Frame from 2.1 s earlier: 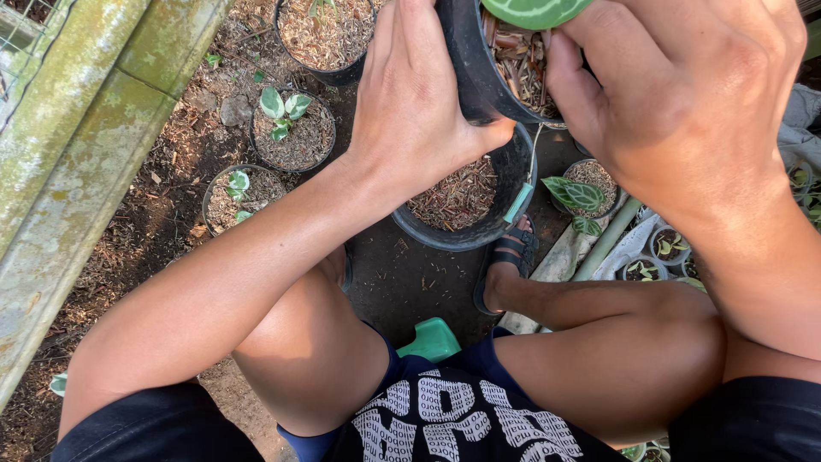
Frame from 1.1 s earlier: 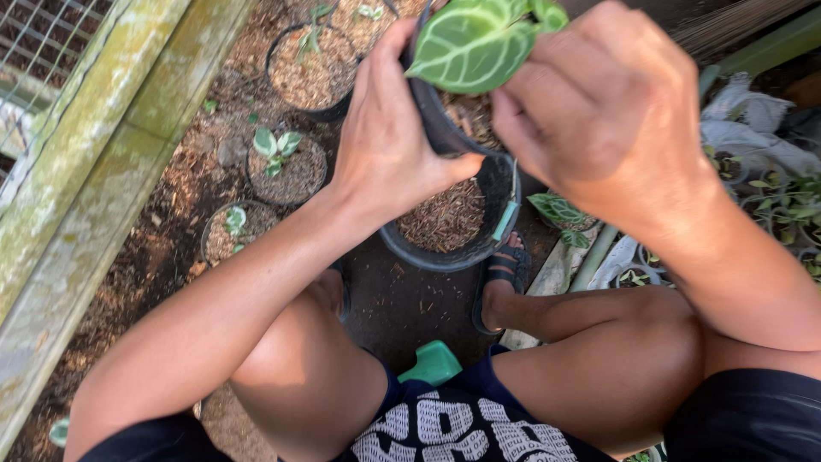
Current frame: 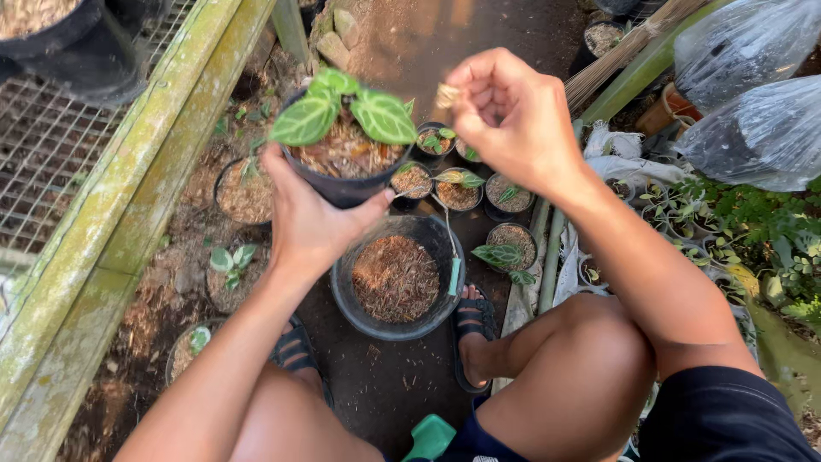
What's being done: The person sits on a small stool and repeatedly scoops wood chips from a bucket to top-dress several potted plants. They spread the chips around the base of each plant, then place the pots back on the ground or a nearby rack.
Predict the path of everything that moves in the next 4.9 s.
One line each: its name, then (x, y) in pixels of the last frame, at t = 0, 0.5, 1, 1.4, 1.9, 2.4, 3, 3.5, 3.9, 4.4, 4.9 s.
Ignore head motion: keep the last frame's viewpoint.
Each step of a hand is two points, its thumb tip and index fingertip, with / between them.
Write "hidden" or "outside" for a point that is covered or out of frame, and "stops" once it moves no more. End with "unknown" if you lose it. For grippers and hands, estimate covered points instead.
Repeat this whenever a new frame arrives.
black plastic pot with veined-leaf plant: (344, 148) (392, 168) (441, 173) (403, 157) (429, 184) (398, 180) (423, 195) (411, 199) (397, 192) (382, 206) (389, 221)
left hand: (388, 192)/(285, 133) (422, 223)/(341, 143) (457, 224)/(403, 137) (438, 204)/(362, 131) (440, 233)/(377, 149) (430, 232)/(358, 148) (432, 237)/(374, 159) (416, 247)/(361, 165) (407, 244)/(349, 158) (387, 245)/(333, 188) (393, 251)/(347, 198)
right hand: (459, 108)/(455, 88) (439, 196)/(432, 177) (448, 172)/(458, 157) (479, 168)/(485, 159) (448, 183)/(447, 165) (444, 201)/(447, 180) (455, 196)/(444, 180) (431, 224)/(414, 201) (407, 217)/(394, 198) (450, 201)/(444, 190) (438, 228)/(425, 208)

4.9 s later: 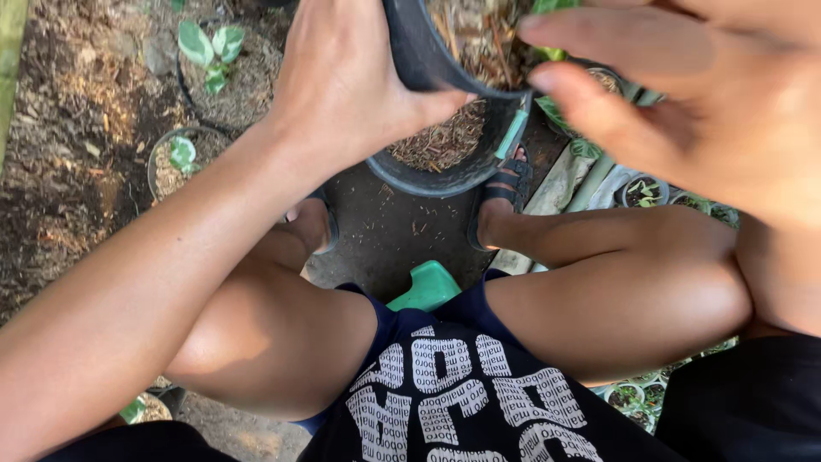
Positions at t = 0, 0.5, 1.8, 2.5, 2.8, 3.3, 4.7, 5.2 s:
black plastic pot with veined-leaf plant: (462, 41) outside (463, 12) (489, 35) (490, 44) (485, 30) outside outside
left hand: (455, 96)/outside (458, 100)/outside (453, 99)/outside (466, 114)/outside (464, 121)/outside (469, 119)/outside (464, 91)/outside (470, 120)/outside
right hand: (564, 88)/(556, 39) (520, 81)/(542, 44) (555, 107)/(544, 83) (533, 86)/(526, 58) (532, 89)/(547, 60) (559, 74)/(571, 68) (608, 35)/outside (628, 32)/(614, 6)

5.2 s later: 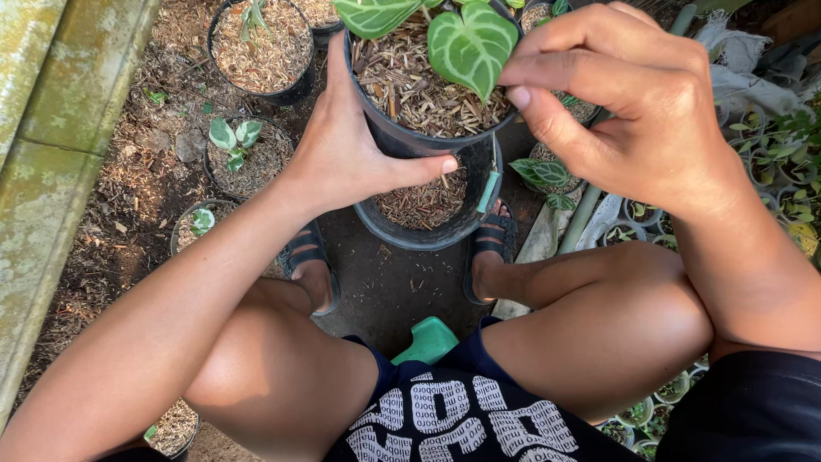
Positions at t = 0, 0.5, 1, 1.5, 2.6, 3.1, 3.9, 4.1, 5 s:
black plastic pot with veined-leaf plant: (428, 80) (447, 97) (414, 78) (434, 86) (452, 110) (428, 82) (471, 94) (476, 95) (485, 98)
left hand: (446, 167)/(353, 23) (449, 171)/(377, 33) (425, 163)/(323, 15) (437, 157)/(353, 27) (445, 167)/(395, 42) (440, 152)/(352, 29) (480, 161)/(420, 26) (483, 158)/(425, 36) (475, 160)/(433, 42)
right hand: (538, 93)/(524, 78) (530, 116)/(533, 100) (599, 77)/(590, 59) (520, 152)/(518, 128) (476, 154)/(469, 139) (512, 171)/(509, 153) (511, 85)/(493, 60) (512, 81)/(498, 53) (524, 89)/(513, 53)

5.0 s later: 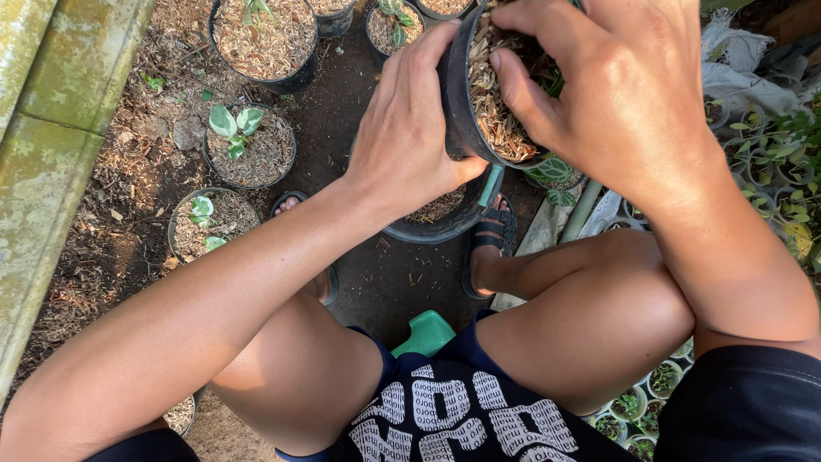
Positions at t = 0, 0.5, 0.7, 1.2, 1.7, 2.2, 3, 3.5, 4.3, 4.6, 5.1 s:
black plastic pot with veined-leaf plant: (498, 87) (502, 98) (504, 101) (469, 71) (480, 87) (478, 94) (458, 70) (483, 103) (467, 79) (489, 106) (487, 107)
left hand: (484, 152)/(447, 28) (480, 159)/(455, 38) (482, 154)/(456, 37) (468, 137)/(407, 9) (472, 152)/(426, 26) (462, 160)/(435, 27) (459, 142)/(397, 5) (468, 164)/(442, 36) (461, 152)/(412, 14) (475, 167)/(449, 43) (469, 168)/(444, 41)
right hand: (540, 78)/(531, 40) (540, 85)/(547, 53) (542, 82)/(543, 60) (529, 135)/(527, 107) (521, 88)/(511, 60) (491, 73)/(501, 54) (509, 136)/(510, 120) (504, 111)/(492, 87) (516, 150)/(516, 125) (495, 106)/(494, 71) (516, 100)/(513, 86)

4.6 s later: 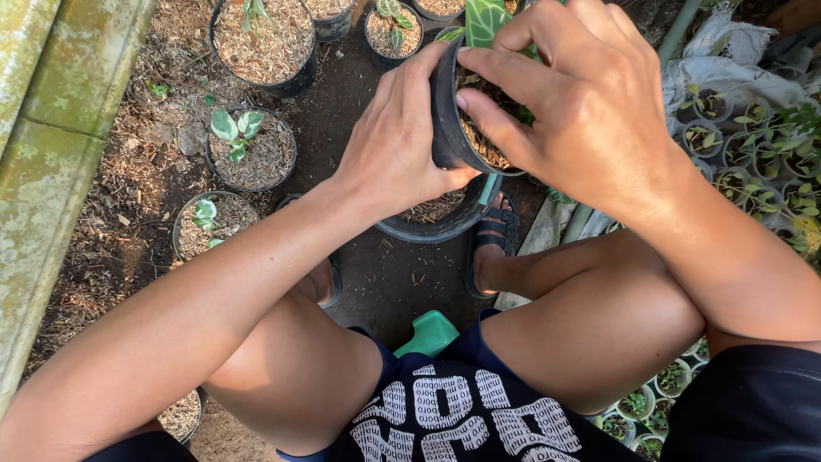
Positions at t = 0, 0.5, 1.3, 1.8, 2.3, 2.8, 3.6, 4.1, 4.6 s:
black plastic pot with veined-leaf plant: (482, 103) (480, 104) (475, 97) (475, 100) (463, 86) (478, 99) (446, 70) (475, 93) (471, 97)
left hand: (470, 164)/(440, 42) (465, 166)/(435, 40) (467, 161)/(427, 39) (467, 156)/(433, 37) (456, 152)/(408, 18) (467, 157)/(432, 34) (450, 136)/(382, 16) (469, 153)/(428, 28) (462, 156)/(433, 35)
right hand: (483, 102)/(481, 67) (505, 96)/(501, 81) (491, 112)/(486, 84) (502, 104)/(498, 94) (505, 141)/(506, 119) (503, 100)/(500, 87) (518, 160)/(515, 135) (493, 94)/(485, 68) (474, 105)/(475, 81)

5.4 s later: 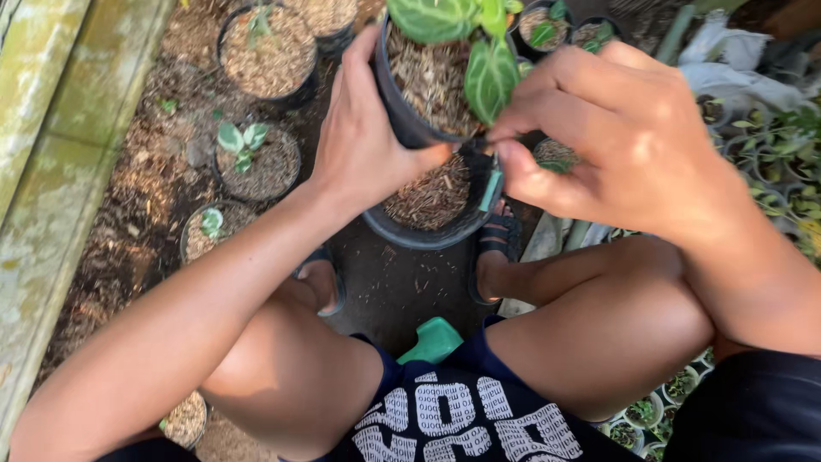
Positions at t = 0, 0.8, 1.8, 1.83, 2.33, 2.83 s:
black plastic pot with veined-leaf plant: (439, 80) (476, 107) (442, 80) (438, 79) (455, 94) (462, 98)
left hand: (445, 149)/(370, 26) (470, 164)/(432, 51) (451, 147)/(376, 33) (449, 143)/(371, 31) (459, 158)/(403, 38) (461, 156)/(415, 43)
right hand: (506, 147)/(513, 131) (491, 94)/(481, 56) (537, 84)/(540, 86) (535, 88)/(539, 90) (499, 109)/(487, 88) (519, 96)/(509, 81)

